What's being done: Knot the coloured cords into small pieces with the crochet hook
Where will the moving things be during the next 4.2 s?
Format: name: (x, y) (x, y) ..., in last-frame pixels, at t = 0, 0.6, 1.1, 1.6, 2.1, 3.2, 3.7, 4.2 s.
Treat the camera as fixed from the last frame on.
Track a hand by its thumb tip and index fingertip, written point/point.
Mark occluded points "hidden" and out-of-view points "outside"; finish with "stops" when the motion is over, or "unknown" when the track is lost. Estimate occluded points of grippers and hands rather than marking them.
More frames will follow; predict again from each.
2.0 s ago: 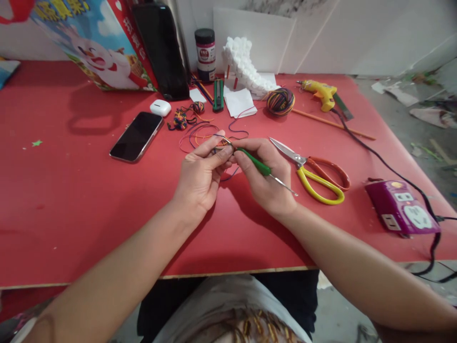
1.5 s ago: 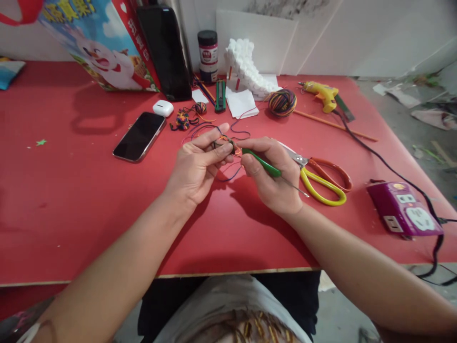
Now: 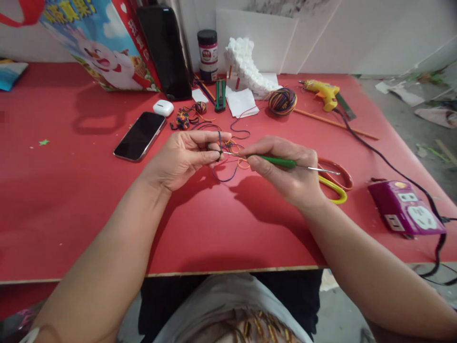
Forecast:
green-handled crochet hook: (276, 161) (281, 154) (271, 151) (273, 149) (274, 150) (282, 150) (282, 155) (282, 161)
small knotted multicoloured cord piece: (221, 153) (224, 161) (228, 149) (231, 149) (234, 154) (237, 166) (236, 166) (235, 158)
left hand: (228, 158)/(229, 138) (234, 166)/(236, 144) (238, 156)/(237, 133) (232, 154)/(240, 134) (240, 158)/(240, 139) (246, 173)/(249, 157) (235, 171)/(249, 159) (238, 156)/(239, 150)
right hand: (245, 159)/(239, 157) (253, 153)/(247, 157) (253, 142)/(247, 143) (253, 142)/(247, 143) (251, 143)/(247, 147) (253, 156)/(253, 161) (251, 157)/(251, 163) (250, 155)/(247, 164)

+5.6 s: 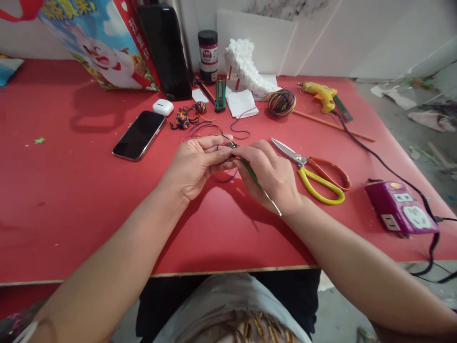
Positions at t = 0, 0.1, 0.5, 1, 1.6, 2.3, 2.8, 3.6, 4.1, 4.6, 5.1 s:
green-handled crochet hook: (251, 174) (249, 175) (266, 168) (282, 157) (274, 149) (275, 149) (272, 150) (261, 163) (273, 161) (288, 159) (280, 152)
small knotted multicoloured cord piece: (231, 146) (231, 146) (230, 150) (231, 157) (235, 147) (236, 149) (233, 144) (231, 146) (226, 148) (225, 153) (238, 159)
left hand: (234, 149)/(234, 141) (236, 149)/(233, 139) (231, 152)/(233, 137) (232, 156)/(236, 142) (236, 149)/(239, 137) (238, 144)/(235, 143) (238, 145)/(234, 136) (233, 146)/(230, 138) (230, 149)/(232, 134) (232, 156)/(234, 140) (245, 161)/(246, 145)
right hand: (236, 164)/(227, 153) (235, 164)/(227, 153) (242, 161)/(236, 163) (248, 154)/(248, 159) (256, 138)/(249, 143) (254, 142)/(248, 146) (255, 137)/(249, 142) (241, 155)/(231, 149) (247, 152)/(239, 150) (256, 152)/(249, 154) (257, 143)/(250, 150)

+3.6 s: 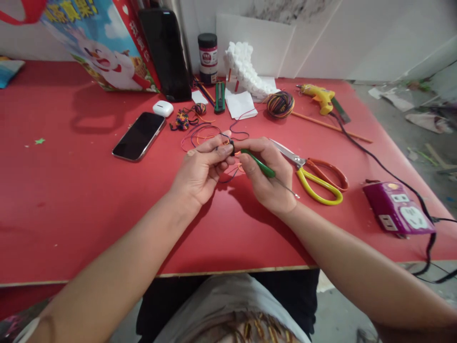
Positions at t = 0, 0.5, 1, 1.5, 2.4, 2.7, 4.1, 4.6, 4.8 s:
green-handled crochet hook: (259, 164) (271, 162) (286, 160) (278, 154) (274, 144) (277, 141) (260, 152) (251, 156) (251, 156)
small knotted multicoloured cord piece: (231, 147) (226, 149) (224, 154) (237, 160) (237, 155) (241, 158) (225, 144) (225, 146) (227, 149)
left hand: (233, 147)/(229, 139) (229, 150)/(231, 136) (231, 157)/(234, 141) (244, 162)/(245, 146) (250, 151)/(242, 157) (250, 154)/(241, 161) (231, 147)/(220, 148) (234, 150)/(222, 151) (234, 151)/(222, 153)
right hand: (240, 156)/(231, 151) (246, 153)/(238, 151) (255, 153)/(248, 155) (256, 145)/(249, 151) (252, 137)/(247, 145) (255, 135)/(247, 141) (263, 149)/(251, 132) unknown

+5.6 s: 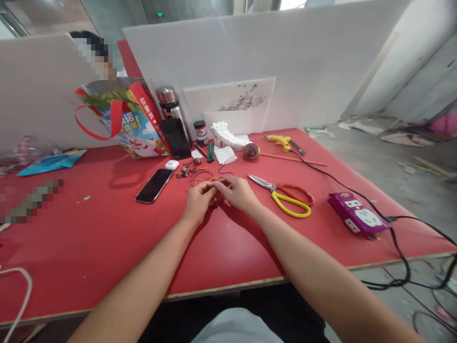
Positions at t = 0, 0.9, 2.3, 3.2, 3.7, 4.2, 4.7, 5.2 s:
small knotted multicoloured cord piece: (215, 183) (217, 184) (222, 188) (215, 192) (220, 193) (217, 187) (212, 192) (218, 185)
left hand: (226, 185)/(221, 187) (213, 184)/(211, 184) (222, 183)/(216, 191) (207, 171)/(201, 186) (226, 188)/(218, 193) (215, 180)/(208, 187) (207, 175)/(204, 181) (214, 179)/(214, 181)
right hand: (216, 183)/(222, 191) (214, 184)/(227, 190) (214, 186)/(222, 189) (214, 194)/(222, 198) (214, 189)/(222, 188) (223, 194)/(221, 185) (211, 197)/(215, 195) (217, 192)/(220, 189)

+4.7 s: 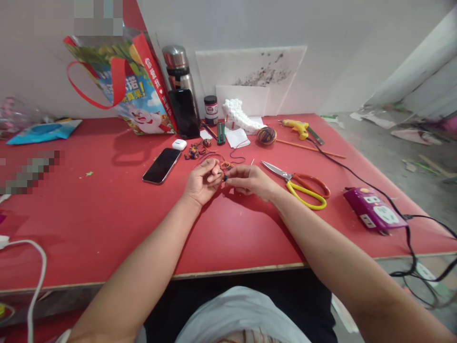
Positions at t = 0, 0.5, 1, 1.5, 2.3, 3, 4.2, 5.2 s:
small knotted multicoloured cord piece: (224, 177) (231, 170) stops
left hand: (219, 159)/(215, 165) (226, 163)/(226, 166) (231, 171)/(228, 169) (233, 173)/(229, 172) (235, 170)/(226, 175) (218, 162)/(218, 162) (231, 174)/(234, 179) (228, 174)/(230, 178)
right hand: (224, 182)/(226, 180) (230, 177)/(232, 175) (232, 172)/(234, 169) (230, 176)/(232, 172) (226, 172)/(236, 176) (234, 167)/(243, 173) (229, 172)/(240, 175) (232, 173)/(241, 178)

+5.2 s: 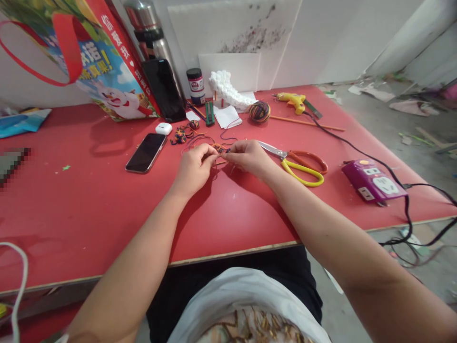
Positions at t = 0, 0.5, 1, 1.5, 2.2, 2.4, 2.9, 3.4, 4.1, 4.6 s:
left hand: (217, 157)/(219, 161) (218, 151)/(213, 155) (226, 162)/(221, 163) (227, 166)/(222, 169) (227, 145)/(219, 157) (223, 141)/(213, 155) (218, 150)/(211, 153) (220, 152)/(215, 153) (224, 154)/(221, 159) (217, 152)/(216, 154)

